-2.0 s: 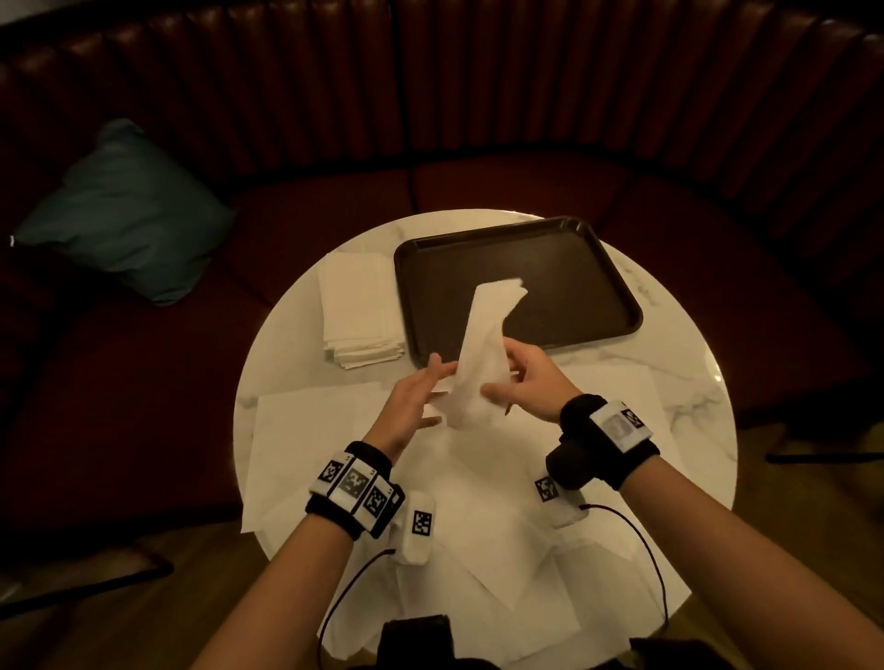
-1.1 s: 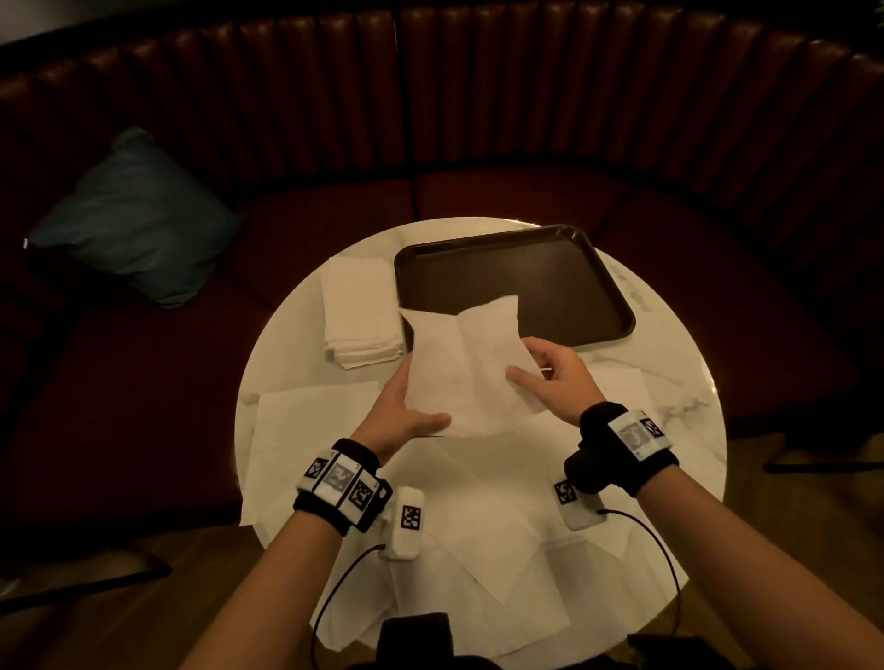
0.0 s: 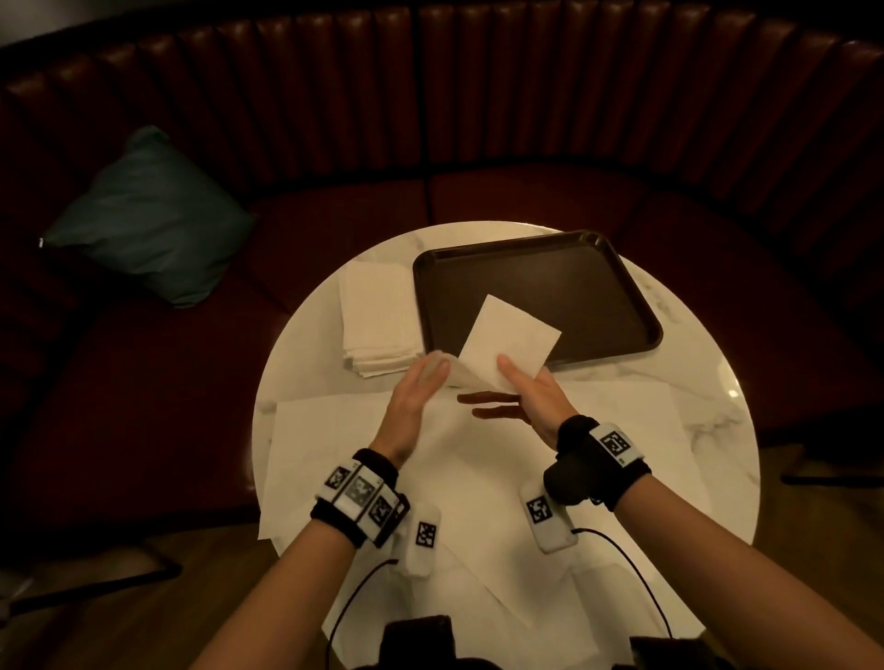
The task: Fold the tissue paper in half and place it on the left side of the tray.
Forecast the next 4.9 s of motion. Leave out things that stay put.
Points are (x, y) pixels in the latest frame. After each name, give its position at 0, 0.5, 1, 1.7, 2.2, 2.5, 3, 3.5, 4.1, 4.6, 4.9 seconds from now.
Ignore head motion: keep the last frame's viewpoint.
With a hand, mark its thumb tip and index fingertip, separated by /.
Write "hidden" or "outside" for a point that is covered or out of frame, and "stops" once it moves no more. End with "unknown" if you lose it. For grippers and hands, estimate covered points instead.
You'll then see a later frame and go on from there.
white tissue sheet: (497, 352) (390, 298) (376, 305) (379, 310) (379, 310) (379, 310) (379, 310) (379, 310) (379, 310) hidden hidden
white tissue sheet: (506, 536) (506, 536) (506, 536) (506, 536) (506, 536) (506, 536) (510, 478) (474, 514) (443, 428) (373, 297) (373, 307)
left hand: (452, 357)/(447, 349) (364, 307)/(358, 296) (359, 311)/(346, 300) (464, 364)/(462, 336) (507, 464)/(478, 418) (509, 466)/(473, 423) (482, 463)/(479, 427) (452, 476)/(455, 466) (437, 458)/(428, 415) (379, 294)/(358, 307) (381, 289)/(379, 309)
right hand: (499, 355)/(486, 351) (399, 280)/(407, 274) (399, 301)/(401, 275) (620, 405)/(622, 392) (559, 489)/(569, 458) (554, 499)/(567, 468) (559, 466)/(570, 465) (512, 573)/(515, 535) (453, 435)/(445, 421) (452, 312)/(456, 281) (476, 344)/(474, 324)

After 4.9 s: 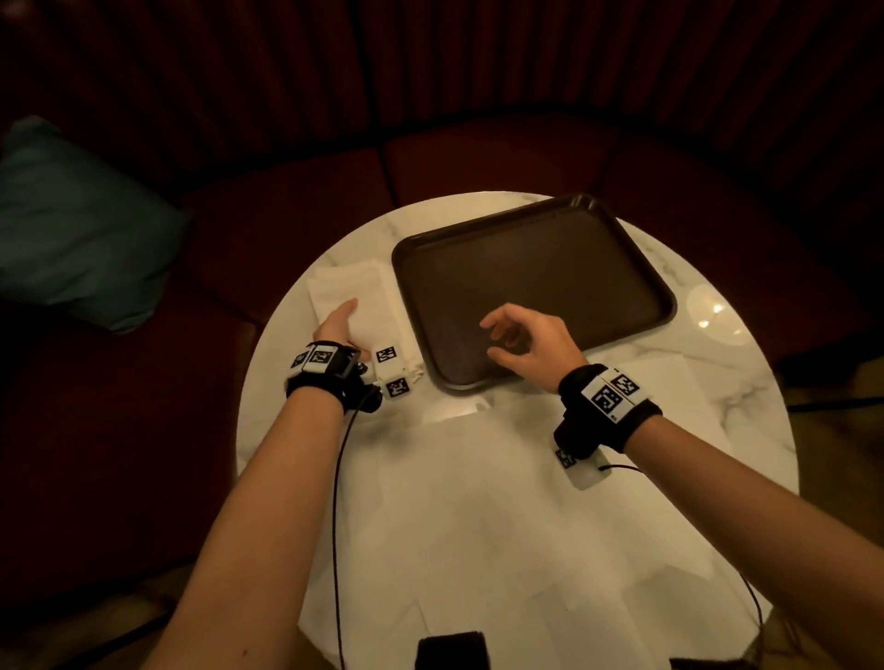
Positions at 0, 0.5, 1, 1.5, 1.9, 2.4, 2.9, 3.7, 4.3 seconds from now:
white tissue sheet: (467, 504) (467, 504) (467, 504) (467, 504) (467, 504) (476, 513) (478, 513) (435, 387) (370, 312)
left hand: (363, 297)/(363, 318) (367, 325)/(353, 342) (350, 310)/(342, 283) (365, 323)/(343, 298) (397, 442)/(381, 426) (438, 538)/(409, 495) (451, 523)/(460, 489) (428, 421)/(438, 413) (344, 303)/(336, 301)
right hand: (489, 353)/(484, 330) (488, 360)/(480, 345) (518, 357)/(512, 344) (510, 380)/(503, 372) (515, 502)/(515, 456) (504, 525)/(511, 452) (478, 513)/(518, 517) (425, 473)/(421, 436) (496, 400)/(500, 382)

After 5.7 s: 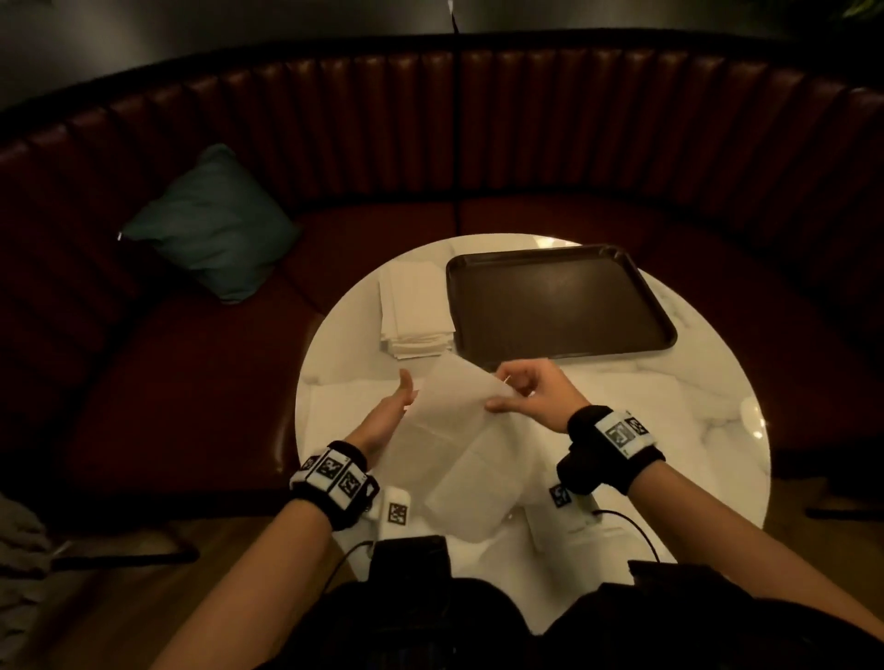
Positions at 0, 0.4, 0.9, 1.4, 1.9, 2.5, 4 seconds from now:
white tissue sheet: (460, 445) (486, 401) (454, 342) (419, 283) (416, 302) stops
white tissue sheet: hidden hidden hidden hidden (424, 517) (424, 517) (446, 508)
left hand: (410, 367)/(445, 396) (463, 415)/(472, 413) (434, 344)/(429, 338) (413, 292)/(405, 293) (392, 328)/(379, 319) (408, 498)/(381, 445) (446, 520)/(422, 502)
right hand: (484, 406)/(494, 398) (495, 356)/(496, 345) (520, 355)/(520, 327) (524, 361)/(523, 341) (501, 424)/(495, 417) (445, 488)/(462, 467) (471, 502)/(475, 477)

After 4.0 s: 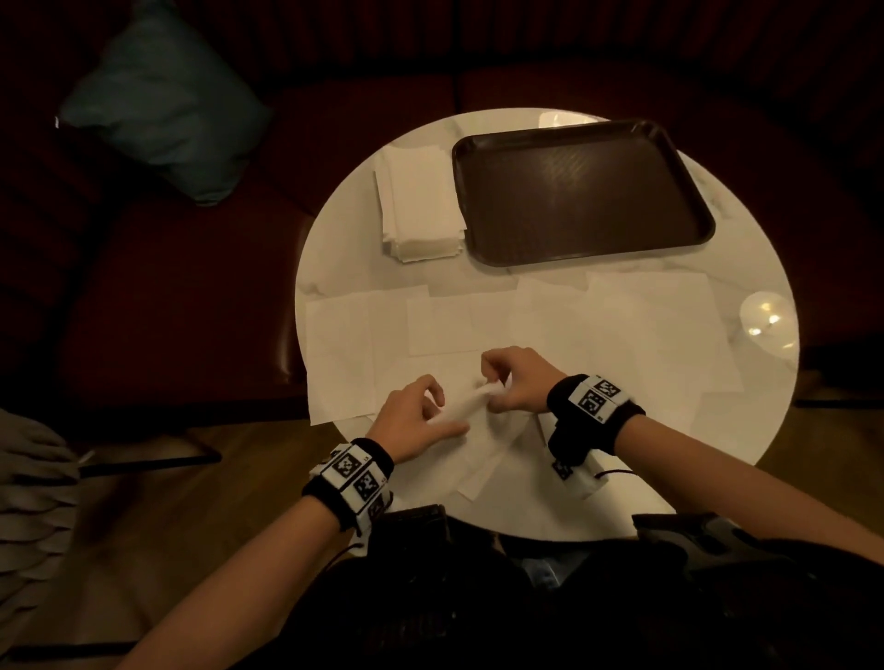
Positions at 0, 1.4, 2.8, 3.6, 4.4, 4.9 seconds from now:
white tissue sheet: (463, 414) (441, 174) (441, 174) (441, 174) hidden hidden
white tissue sheet: hidden (574, 348) (627, 377) (470, 206) (434, 191) (434, 191)
left hand: (467, 427)/(441, 410) (523, 273)/(523, 271) (605, 330)/(610, 326) (456, 177)/(448, 187) (512, 230)/(508, 220) (581, 333)/(562, 307)
right hand: (491, 409)/(496, 385) (641, 345)/(670, 313) (641, 367)/(641, 344) (617, 264)/(623, 203) (662, 342)/(665, 335) (621, 369)/(632, 332)

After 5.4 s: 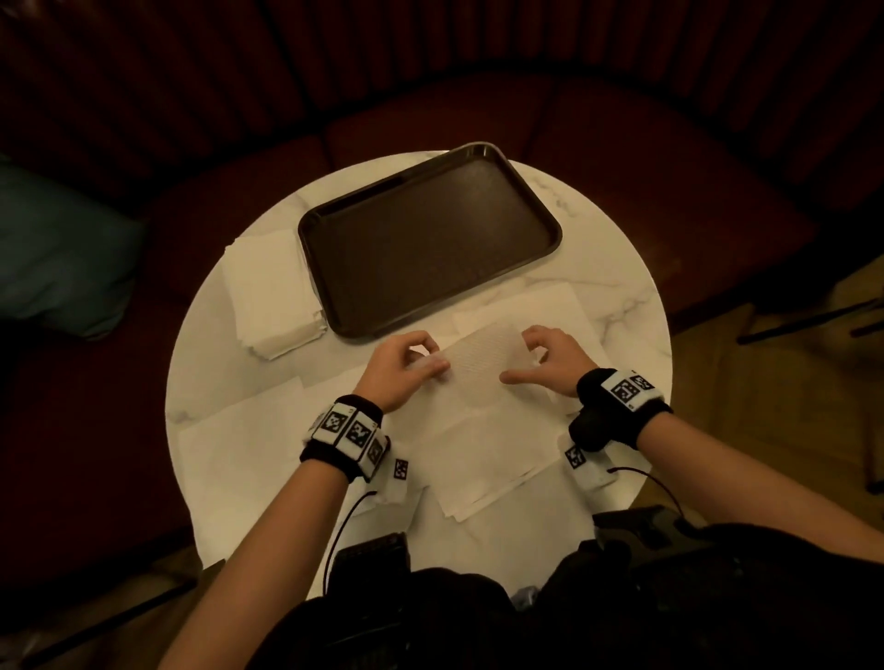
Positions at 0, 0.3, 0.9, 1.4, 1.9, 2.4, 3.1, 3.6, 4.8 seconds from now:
white tissue sheet: (483, 401) (461, 396) (462, 353) (461, 383) (463, 366) (385, 345) (274, 280) (270, 286) (270, 286)
white tissue sheet: (525, 328) (525, 328) (525, 328) (525, 328) (525, 328) (525, 328) (525, 328) (522, 350) (496, 360)
left hand: (449, 363)/(439, 361) (437, 369)/(430, 362) (444, 329)/(408, 307) (414, 323)/(417, 304) (420, 343)/(383, 318) (370, 360)/(363, 335) (261, 285)/(210, 267) (480, 364)/(457, 347) (478, 378)/(470, 356)
right hand: (499, 378)/(510, 355) (476, 364)/(488, 360) (467, 304)/(460, 295) (454, 349)/(441, 350) (472, 324)/(451, 324) (462, 298)/(453, 272) (581, 316)/(580, 302) (545, 363)/(589, 316) (507, 337)/(519, 339)

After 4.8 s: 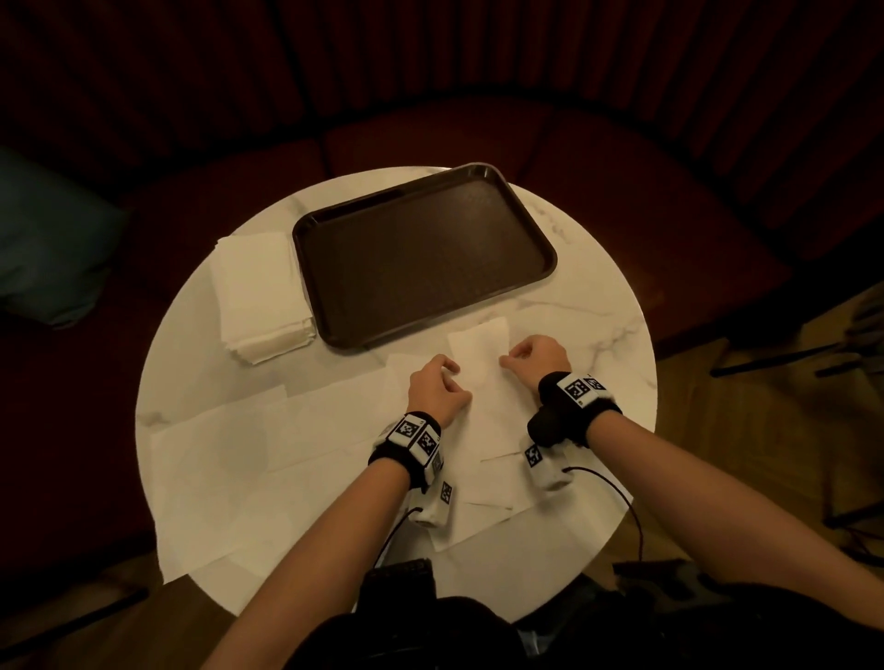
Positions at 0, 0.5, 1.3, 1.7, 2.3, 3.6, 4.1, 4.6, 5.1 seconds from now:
white tissue sheet: (486, 380) (453, 371) (257, 278) (243, 286) (243, 286) (243, 286) (243, 286) hidden hidden
white tissue sheet: hidden hidden (352, 478) (352, 478) (352, 478) (328, 470) (286, 360) (252, 275) (249, 284)
left hand: (467, 398)/(461, 375) (445, 360)/(449, 363) (250, 262)/(217, 250) (214, 305)/(196, 293) (298, 466)/(275, 463) (243, 466)/(260, 478) (264, 355)/(267, 357) (233, 265)/(199, 276) (200, 424)/(174, 422)
right hand: (500, 358)/(511, 360) (451, 369)/(471, 344) (425, 350)/(441, 320) (401, 391)/(400, 375) (379, 434)/(404, 416) (386, 391)/(367, 411) (325, 397)/(335, 315) (422, 363)/(446, 310) (325, 443)/(333, 429)

